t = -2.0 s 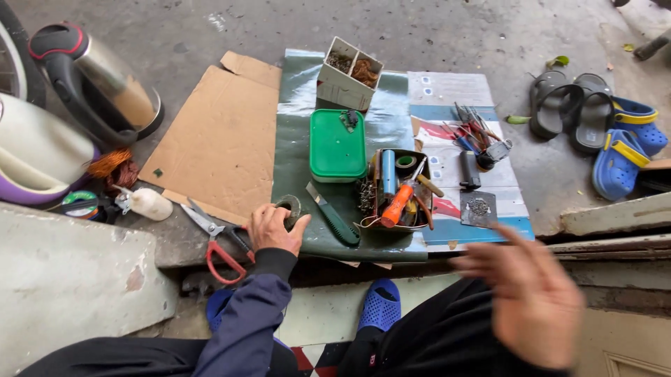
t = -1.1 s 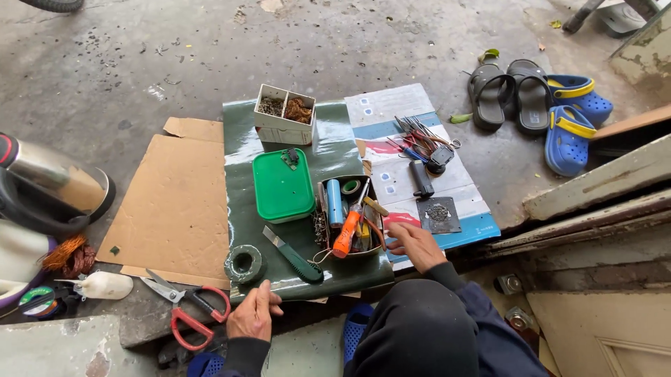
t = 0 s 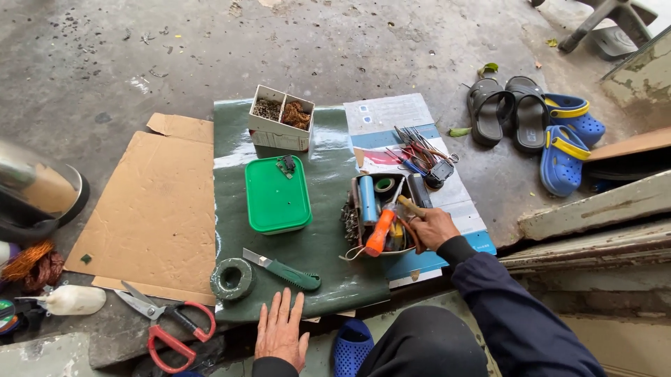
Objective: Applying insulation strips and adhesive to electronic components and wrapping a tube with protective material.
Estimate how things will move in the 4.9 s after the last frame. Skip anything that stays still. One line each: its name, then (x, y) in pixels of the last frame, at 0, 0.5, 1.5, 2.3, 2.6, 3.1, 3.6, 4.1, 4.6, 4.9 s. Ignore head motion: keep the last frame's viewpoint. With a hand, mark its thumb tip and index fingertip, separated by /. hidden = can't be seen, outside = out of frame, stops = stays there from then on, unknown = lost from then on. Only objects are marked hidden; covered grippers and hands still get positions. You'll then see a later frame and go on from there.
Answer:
yellow box of tools: (380, 215) (406, 205) (494, 181) (503, 186) stops
white two-compartment box: (281, 119) (281, 119) (281, 119) (281, 119) (281, 119) (288, 115) (310, 106) (402, 109) (400, 121) (400, 121)
green-lidded plastic container: (278, 194) (278, 194) (278, 194) (278, 194) (278, 194) (292, 201) (289, 196) (293, 200) (294, 199) (320, 208)
left hand: (305, 336)/(300, 295) (307, 336)/(300, 294) (312, 326)/(301, 300) (317, 343)/(307, 300) (283, 246)/(275, 230) (281, 210)/(264, 203) (274, 211)/(258, 198) (277, 212)/(261, 201) (283, 208)/(268, 204) (264, 214)/(256, 214)
right hand: (415, 222)/(409, 223) (441, 210)/(434, 207) (530, 186)/(532, 182) (540, 182)/(544, 171) (337, 204)/(341, 204) (317, 127)/(323, 137) (345, 123)/(342, 134) (405, 134)/(408, 146) (299, 194)/(314, 205) (325, 200)/(342, 208)

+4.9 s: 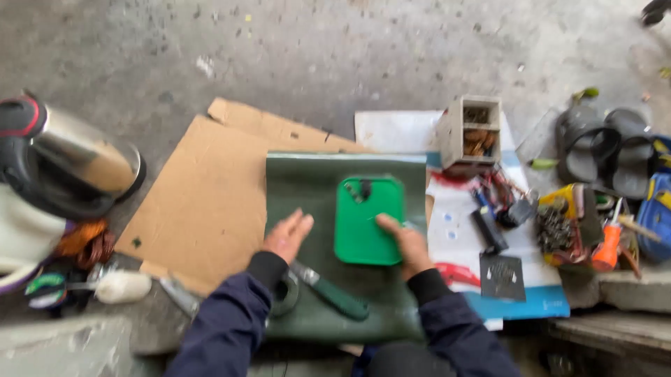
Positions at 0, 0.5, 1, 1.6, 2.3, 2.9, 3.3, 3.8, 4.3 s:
dark green tape roll: (283, 293) (283, 293) (295, 285) (235, 244) (221, 237) stops
green-lidded plastic container: (369, 221) (481, 240) (471, 246) stops
green-handled utility knife: (330, 292) (330, 292) (330, 292) (346, 269) (415, 293) (379, 277) stops
glossy dark green insulation sheet: (330, 251) (330, 251) (330, 251) (330, 251) (382, 270) (346, 300) outside (336, 359) outside
left hand: (310, 218)/(300, 213) (302, 306)/(269, 257) (307, 302)/(294, 259) (252, 259)/(227, 226) (362, 253)/(351, 230) (354, 272)/(330, 261) (379, 330)/(348, 286) (342, 312)/(328, 278) (358, 352)/(341, 321)
right hand: (378, 216)/(391, 223) (495, 242)/(493, 243) (374, 307)/(374, 284) (352, 295)/(361, 275) (420, 322)/(428, 301) (414, 266)/(417, 243) (328, 352)/(373, 243) (369, 264)/(385, 254) (402, 267)/(410, 259)

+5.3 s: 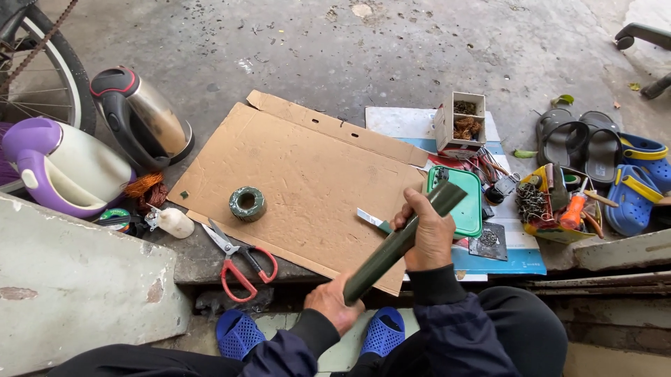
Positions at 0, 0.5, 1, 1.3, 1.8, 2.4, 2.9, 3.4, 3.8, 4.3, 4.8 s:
glossy dark green insulation sheet: (402, 243) (406, 254) (409, 248) (402, 250) (411, 278) (414, 259) (405, 231) (298, 264) (282, 243) (360, 304) (368, 334)
left hand: (353, 304)/(354, 290) (386, 342)/(390, 333) (386, 347)/(392, 334) (377, 339)/(381, 332) outside (382, 369)/(385, 360) (261, 283)/(300, 267) (180, 223)/(192, 221) (259, 215)/(252, 188) (372, 327)/(360, 302) (393, 350)/(391, 320)
right hand: (411, 194)/(417, 199) (417, 193)/(417, 192) (422, 183)/(424, 181) (406, 191)/(410, 192) (431, 202)/(434, 205) (437, 182)/(442, 188) (474, 157)/(476, 172) (426, 258)/(410, 245) (345, 315)/(353, 304) (359, 342)/(365, 330) (354, 325)/(356, 307)

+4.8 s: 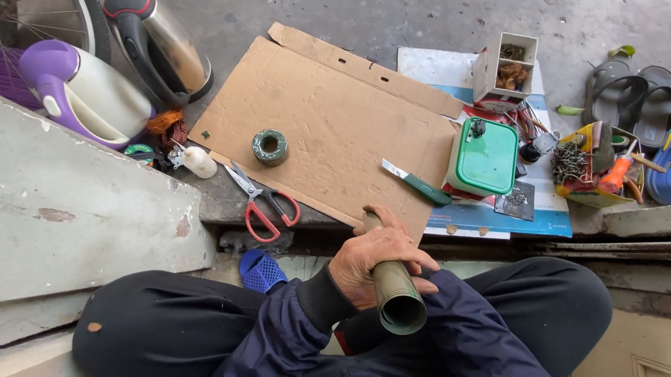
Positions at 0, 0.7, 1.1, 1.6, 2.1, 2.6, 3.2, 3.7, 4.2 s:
glossy dark green insulation sheet: (391, 281) (379, 257) (375, 237) (386, 230) (428, 219) (371, 204) (316, 189) (381, 219) (388, 234)
left hand: (429, 295)/(433, 267) (411, 263)/(412, 237) (396, 251)/(406, 218) (405, 243)/(415, 205) (402, 251)/(398, 235) (344, 196)/(343, 176) (342, 179)/(335, 177) (392, 234)/(380, 219) (385, 232)/(383, 222)
right hand: (371, 272)/(375, 256) (395, 245)/(389, 216) (405, 284)/(398, 265) (421, 262)/(408, 251) (534, 237)/(528, 234) (485, 247)/(472, 243) (425, 262)/(430, 263) (409, 234)/(419, 192) (445, 222)/(432, 222)

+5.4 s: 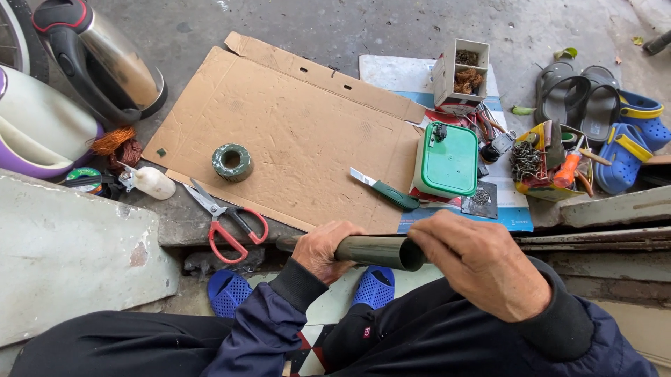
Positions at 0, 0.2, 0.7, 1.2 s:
glossy dark green insulation sheet: (362, 249) (355, 247) (351, 250) (303, 266)
left hand: (357, 258)/(363, 238) (353, 252)/(363, 230) (354, 251)/(365, 220) (338, 268)/(318, 233)
right hand: (421, 244)/(415, 234) (447, 255)/(439, 241) (403, 295)/(399, 288) (355, 295)/(344, 277)

